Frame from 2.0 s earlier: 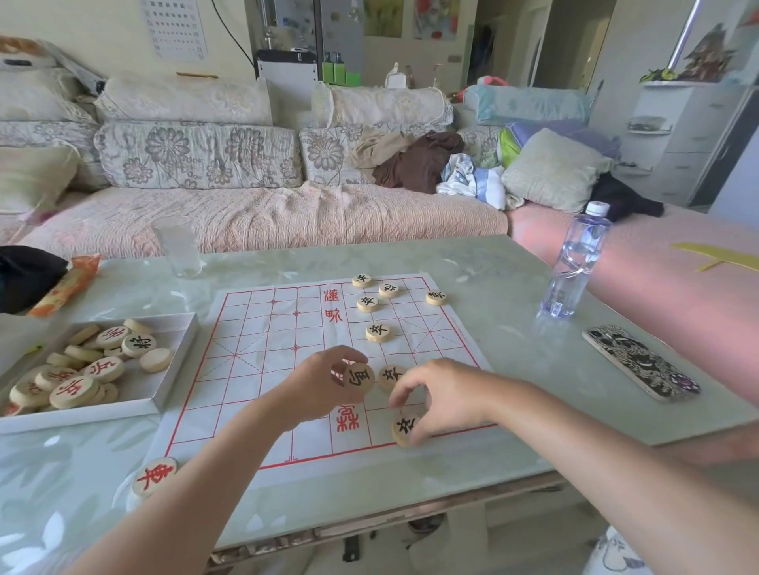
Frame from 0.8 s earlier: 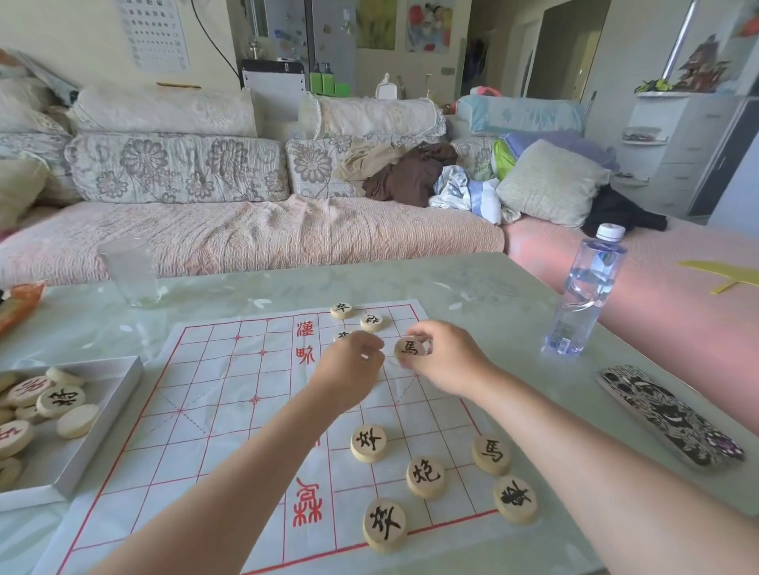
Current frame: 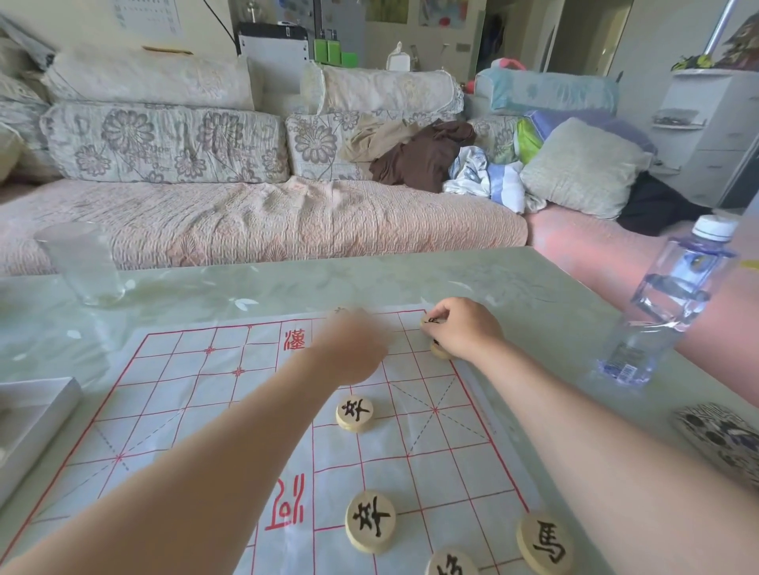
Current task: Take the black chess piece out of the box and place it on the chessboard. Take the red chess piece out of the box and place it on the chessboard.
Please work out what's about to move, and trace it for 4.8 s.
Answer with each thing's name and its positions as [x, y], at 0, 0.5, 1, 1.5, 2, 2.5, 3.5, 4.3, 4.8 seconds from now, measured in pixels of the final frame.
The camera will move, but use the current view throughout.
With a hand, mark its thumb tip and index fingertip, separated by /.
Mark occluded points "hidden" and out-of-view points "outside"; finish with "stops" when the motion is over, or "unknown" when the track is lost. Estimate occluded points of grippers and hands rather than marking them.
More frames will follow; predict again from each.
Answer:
black general chess piece: outside outside outside outside outside outside outside [137, 470] [174, 457]
red soldier chess piece: outside outside outside outside outside outside outside [212, 440] hidden
left hand: [383, 341]/[383, 324] [295, 339]/[301, 323] outside outside outside outside outside [104, 465]/[135, 446] [151, 453]/[152, 451]
right hand: [425, 324]/[427, 322] [319, 322]/[314, 323] [5, 419]/[3, 414] outside outside outside outside [190, 450]/[202, 434] [162, 495]/[158, 449]

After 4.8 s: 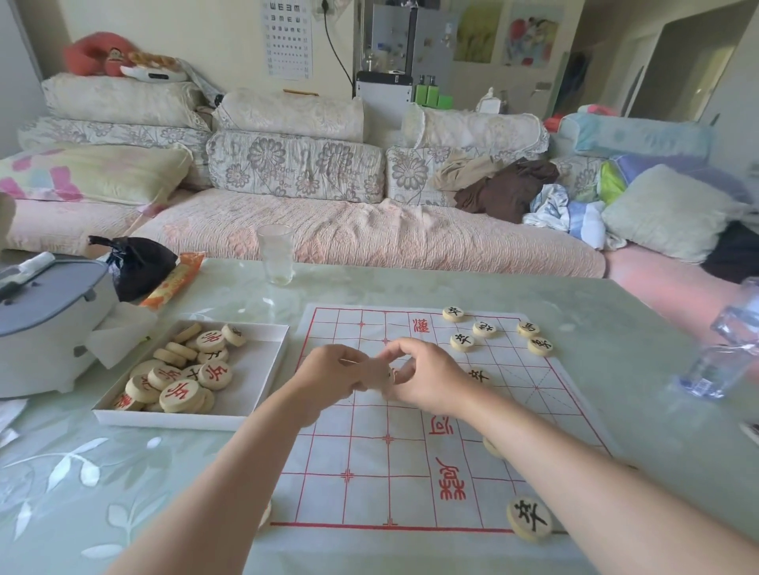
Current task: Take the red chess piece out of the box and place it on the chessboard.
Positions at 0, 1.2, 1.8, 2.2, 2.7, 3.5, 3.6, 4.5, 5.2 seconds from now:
black general chess piece: [382, 375] [568, 386] stops
black advisor chess piece: hidden hidden hidden hidden hidden hidden hidden [215, 351] [233, 350]
left hand: [382, 365]/[372, 368] [484, 407]/[486, 386] [441, 387]/[440, 373] [301, 372]/[303, 358] [197, 377]/[193, 347] [153, 364]/[159, 349] [153, 363]/[158, 350] [126, 347]/[145, 322] [142, 349]/[160, 323]
right hand: [382, 392]/[379, 366] [564, 392]/[566, 380] [478, 368]/[476, 364] [335, 368]/[331, 364] [203, 370]/[207, 352] [195, 373]/[179, 359] [193, 374]/[184, 358] [215, 357]/[217, 342] [226, 355]/[231, 331]

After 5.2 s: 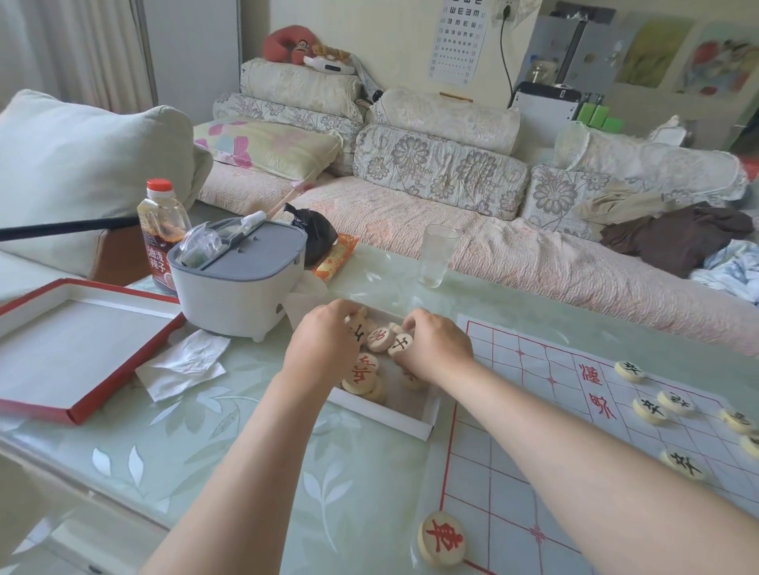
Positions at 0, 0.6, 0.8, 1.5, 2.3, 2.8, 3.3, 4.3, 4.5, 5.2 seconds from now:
black advisor chess piece: [401, 345] [533, 387] [628, 421] outside outside stops
black advisor chess piece: [357, 328] [498, 373] [577, 411] [720, 487] outside outside outside stops
left hand: [341, 324]/[355, 302] [497, 357]/[500, 346] [585, 395]/[588, 386] [743, 483]/[740, 472] outside/[754, 481] [719, 462]/[709, 437] [724, 472]/[712, 461] [407, 356]/[406, 338] [385, 361]/[391, 337] [356, 330]/[368, 318]
right hand: [399, 349]/[405, 326] [533, 392]/[539, 388] [628, 428]/[629, 415] outside outside outside outside [460, 361]/[445, 347] [419, 346]/[401, 326] [386, 335]/[385, 290]

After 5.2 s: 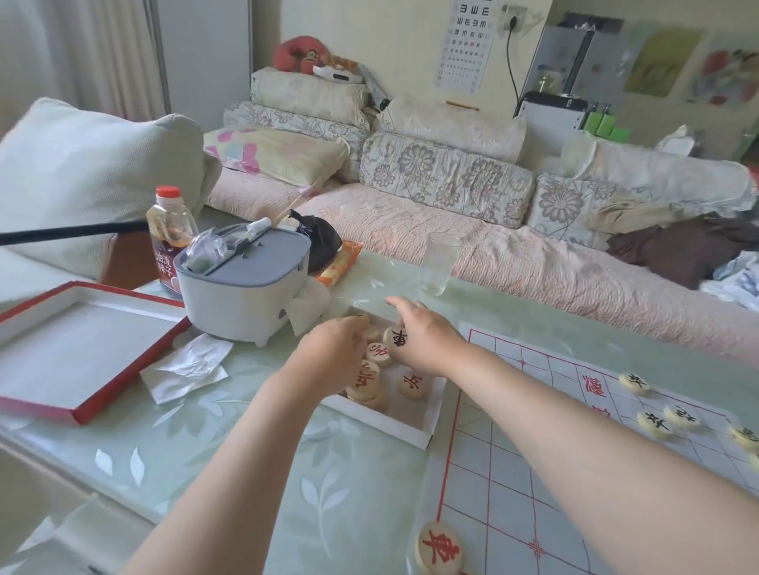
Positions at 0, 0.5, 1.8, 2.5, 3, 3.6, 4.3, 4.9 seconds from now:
black elephant chess piece: [397, 338] [354, 317] [509, 357] [730, 528] outside outside outside outside
black chariot chess piece: hidden [330, 323] [458, 361] [694, 533] [673, 538] [753, 560] outside [735, 439]
left hand: [359, 337]/[370, 325] [315, 323]/[327, 305] [450, 353]/[467, 337] [688, 511]/[714, 516] outside/[691, 522] outside outside [658, 435]/[663, 416]
right hand: [388, 343]/[388, 298] [344, 338]/[339, 302] [495, 367]/[508, 346] [730, 541]/[720, 501] outside outside outside [723, 440]/[740, 440]

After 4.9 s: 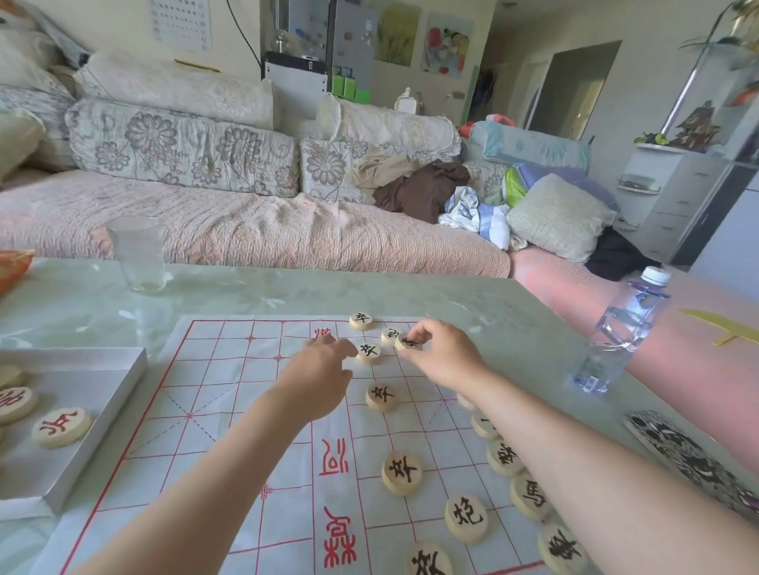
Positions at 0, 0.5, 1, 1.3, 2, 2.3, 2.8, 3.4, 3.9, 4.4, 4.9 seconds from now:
black chariot chess piece: [408, 344] [429, 315] stops
red soldier chess piece: [62, 427] [62, 427] [62, 427] [62, 427] [62, 427] [61, 423] [162, 373] [266, 481] [263, 485] [261, 489] [259, 493]
red soldier chess piece: outside outside outside outside outside outside outside [199, 455] [205, 483] [206, 511] outside
left hand: [348, 367]/[356, 347] [365, 373]/[353, 348] [352, 353]/[347, 335] [298, 351]/[296, 335] outside outside outside [189, 443]/[214, 423] [211, 489]/[204, 471] [195, 507]/[186, 506] outside/[207, 551]
right hand: [397, 350]/[409, 344] [422, 318]/[431, 315] [399, 310]/[394, 313] [317, 323]/[313, 329] [10, 436]/[19, 399] [19, 436]/[46, 406] [133, 401]/[137, 363] [248, 503]/[251, 467] [203, 538]/[204, 465] [190, 565]/[180, 493] outside/[241, 554]

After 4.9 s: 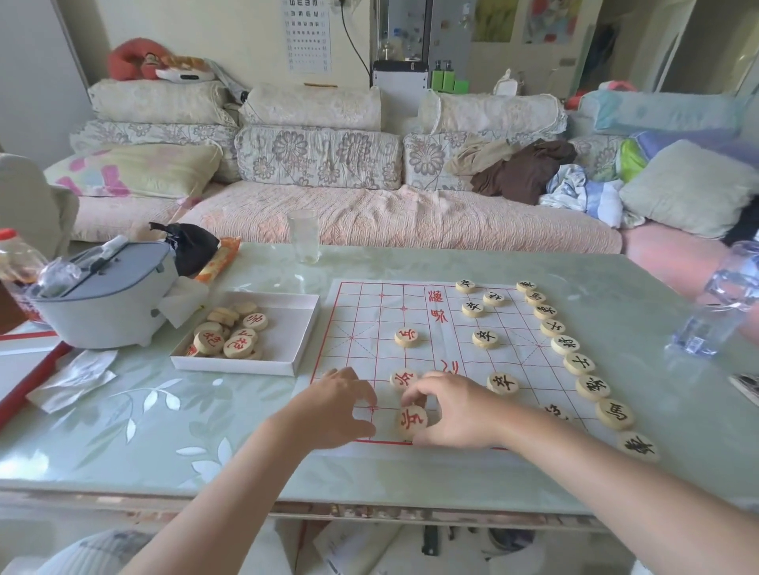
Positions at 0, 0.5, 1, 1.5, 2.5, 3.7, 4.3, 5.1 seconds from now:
red cannon chess piece: [240, 346] [240, 346] [240, 346] [240, 341] [368, 385] [372, 402] stops
red cannon chess piece: hidden hidden hidden [186, 336] [306, 348] [352, 315] [374, 288] [359, 288]
left hand: [378, 425]/[380, 399] [348, 381]/[348, 367] [216, 339]/[219, 329] [193, 330]/[197, 333] [309, 343]/[314, 333] [340, 319]/[345, 312] [326, 334]/[316, 312] [255, 317]/[253, 302]
right hand: [412, 440]/[401, 402] [369, 397]/[364, 378] [263, 339]/[256, 329] [225, 355]/[234, 336] [365, 397]/[355, 370] [348, 321]/[359, 312] [373, 293]/[379, 288] [261, 319]/[255, 312]

